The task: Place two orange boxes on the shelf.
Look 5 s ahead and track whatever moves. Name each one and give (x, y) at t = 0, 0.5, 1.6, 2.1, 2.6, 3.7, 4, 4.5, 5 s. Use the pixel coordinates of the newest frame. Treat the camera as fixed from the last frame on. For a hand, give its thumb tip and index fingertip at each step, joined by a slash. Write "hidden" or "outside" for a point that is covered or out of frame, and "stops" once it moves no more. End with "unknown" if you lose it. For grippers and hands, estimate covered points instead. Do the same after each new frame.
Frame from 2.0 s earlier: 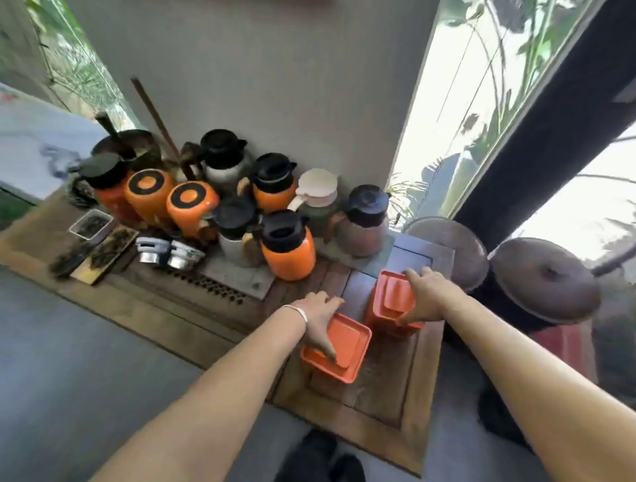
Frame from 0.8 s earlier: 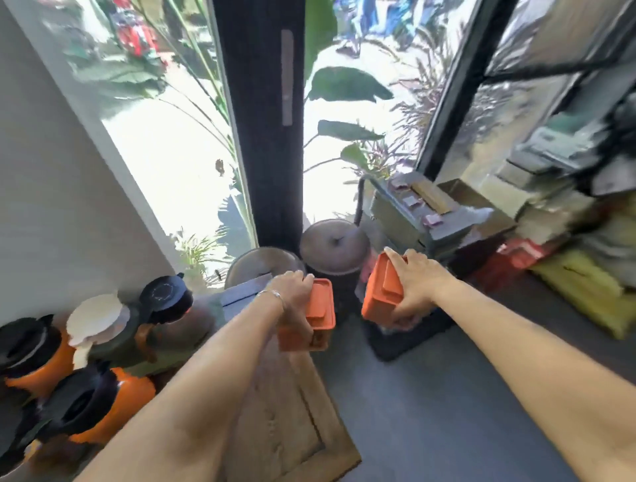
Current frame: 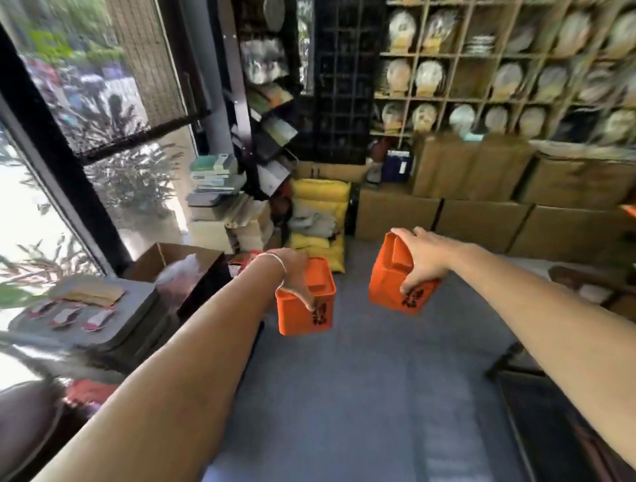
orange tea box with black characters: (306, 298) (442, 192) (535, 64) (534, 61) (536, 57) (547, 34) (542, 35) (535, 38) (533, 38)
orange tea box with black characters: (401, 276) (523, 187) (586, 68) (569, 63) (573, 55) (570, 39) (562, 38) (555, 39) (553, 38)
left hand: (318, 312)/(305, 277) (457, 194)/(441, 177) (551, 59)/(537, 56) (546, 56)/(535, 53) (547, 53)/(536, 50) (554, 33)/(553, 23) (548, 34)/(550, 22) (541, 35)/(542, 25) (540, 34)/(542, 26)
right hand: (397, 297)/(388, 229) (518, 197)/(514, 152) (581, 69)/(585, 46) (566, 62)/(567, 43) (571, 55)/(572, 39) (570, 39)/(569, 25) (562, 38)/(558, 24) (555, 37)/(549, 26) (550, 37)/(545, 27)

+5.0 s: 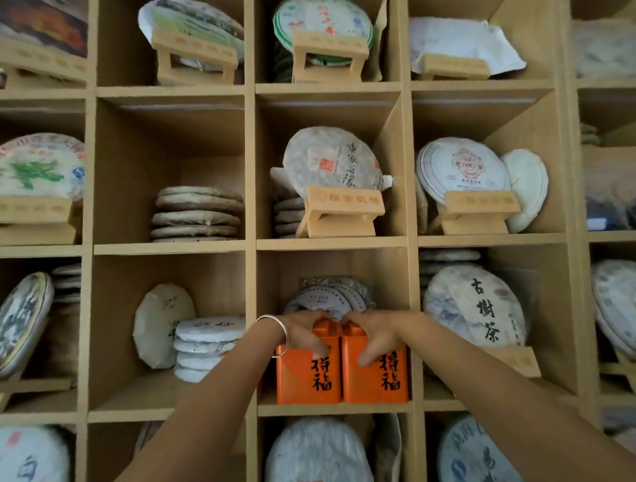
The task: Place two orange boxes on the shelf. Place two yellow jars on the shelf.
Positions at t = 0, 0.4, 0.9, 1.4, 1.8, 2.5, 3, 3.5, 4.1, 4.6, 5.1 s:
left hand: (319, 358)/(331, 319) (325, 361)/(333, 320) (312, 381)/(315, 334) (312, 382)/(317, 335) (312, 385)/(317, 337) (316, 385)/(320, 336) (313, 386)/(318, 336) (314, 384)/(320, 336) (334, 374)/(341, 348) outside unknown
right hand: (359, 363)/(343, 323) (358, 368)/(342, 306) (375, 381)/(368, 334) (374, 396)/(369, 335) (375, 414)/(369, 338) (368, 407)/(369, 337) (364, 404)/(367, 336) (363, 405)/(365, 337) (393, 381)/(393, 357) outside unknown

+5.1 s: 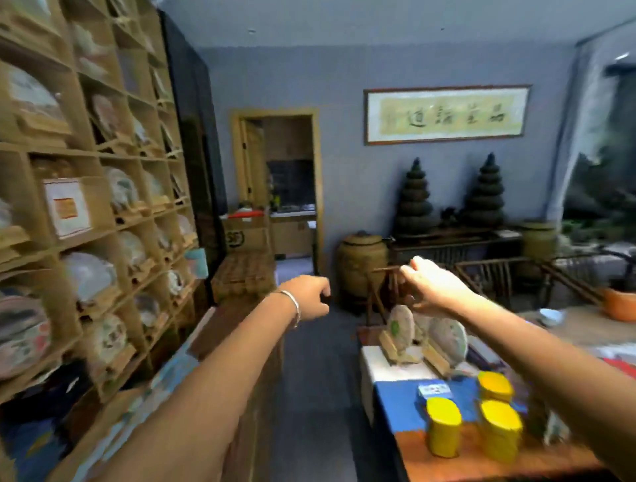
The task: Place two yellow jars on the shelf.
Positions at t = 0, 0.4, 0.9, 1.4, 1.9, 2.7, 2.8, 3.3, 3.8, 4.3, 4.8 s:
yellow tea jar: (443, 427) (443, 427) (443, 427) (462, 446) (464, 461) (441, 470) (424, 463) outside outside hidden hidden
yellow tea jar: (500, 430) (500, 430) (500, 430) (525, 456) (523, 469) (499, 457) (477, 445) (364, 440) outside hidden hidden
left hand: (325, 306)/(326, 295) (521, 333)/(517, 320) (515, 376)/(506, 363) (481, 425)/(474, 398) (481, 446)/(471, 413) (474, 447)/(441, 407) (459, 440)/(423, 400) (378, 471)/(320, 440) outside unknown
right hand: (405, 298)/(406, 277) (621, 345)/(618, 325) (583, 381)/(577, 363) (524, 431)/(510, 398) (530, 455)/(506, 417) (517, 440)/(482, 406) (499, 430)/(464, 397) (409, 435)/(363, 391) outside unknown

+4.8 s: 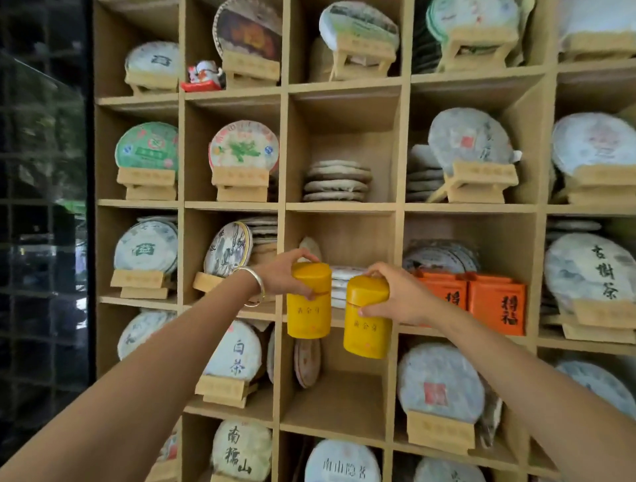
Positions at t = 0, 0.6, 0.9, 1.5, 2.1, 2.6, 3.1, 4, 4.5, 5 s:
yellow tea jar: (367, 316) (353, 297) (354, 299) (357, 297) (350, 296) (351, 297) (350, 298) (348, 296) (337, 284) (337, 284)
left hand: (311, 295)/(316, 262) (315, 280)/(321, 255) (316, 282)/(322, 260) (316, 290)/(318, 259) (309, 280)/(316, 258) (311, 279)/(315, 258) (318, 274)/(324, 256) (328, 271)/(336, 257) (450, 343)/(462, 337) unknown
right hand: (356, 312)/(362, 274) (339, 284)/(345, 259) (336, 283)/(342, 262) (335, 288)/(348, 255) (335, 299)/(346, 284) (334, 299)/(346, 283) (337, 279)/(345, 253) (345, 273)/(346, 258) (529, 386)/(544, 364) unknown

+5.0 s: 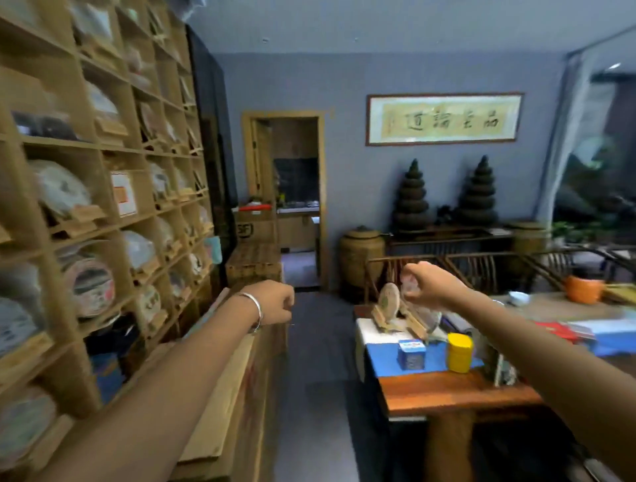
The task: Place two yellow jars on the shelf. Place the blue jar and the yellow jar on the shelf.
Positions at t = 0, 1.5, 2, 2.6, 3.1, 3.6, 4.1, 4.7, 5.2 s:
yellow tea jar: (458, 353) (458, 353) (465, 356) (453, 355) (389, 330) (299, 327) (85, 370) outside outside
blue patterned tea tin: (411, 355) (411, 355) (425, 361) (420, 362) (355, 352) (248, 374) outside hidden hidden
left hand: (287, 312)/(290, 305) (425, 327)/(420, 316) (430, 362)/(421, 347) (428, 354)/(405, 339) (371, 340)/(353, 330) (276, 358)/(250, 345) outside unknown
right hand: (404, 294)/(404, 283) (472, 332)/(469, 318) (467, 357)/(462, 340) (458, 353)/(445, 337) (397, 325)/(373, 308) (313, 324)/(277, 299) (100, 365)/(10, 306) outside outside

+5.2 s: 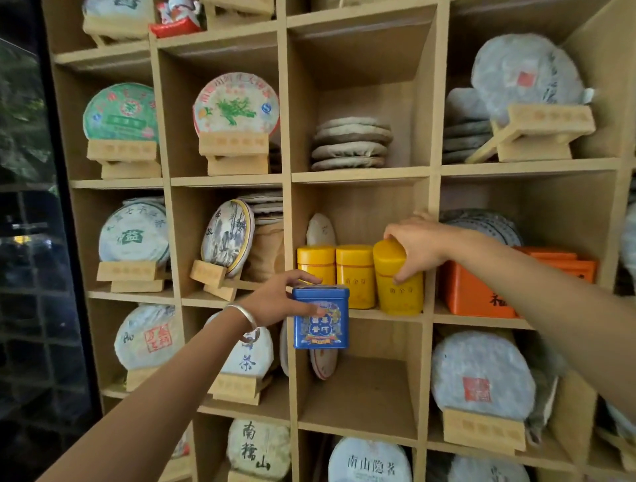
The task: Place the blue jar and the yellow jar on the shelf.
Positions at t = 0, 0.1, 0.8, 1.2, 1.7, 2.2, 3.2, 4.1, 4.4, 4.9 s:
blue patterned tea tin: (321, 317) (321, 314) (326, 321) (328, 323) (334, 270) (355, 217) (358, 227) (358, 227) (352, 226) (352, 226)
left hand: (319, 312)/(320, 284) (319, 308)/(321, 282) (323, 315)/(328, 288) (326, 316)/(329, 290) (332, 264)/(333, 239) (351, 217)/(335, 200) (347, 233)/(337, 217) (343, 237)/(331, 217) (327, 230)/(317, 206) (386, 325)/(382, 302)
right hand: (390, 283)/(384, 242) (389, 284)/(386, 247) (388, 280)/(393, 257) (388, 280)/(395, 256) (363, 249)/(367, 227) (358, 224)/(373, 210) (361, 230)/(373, 219) (361, 234)/(379, 217) (384, 223)/(399, 202) (413, 313)/(414, 301)

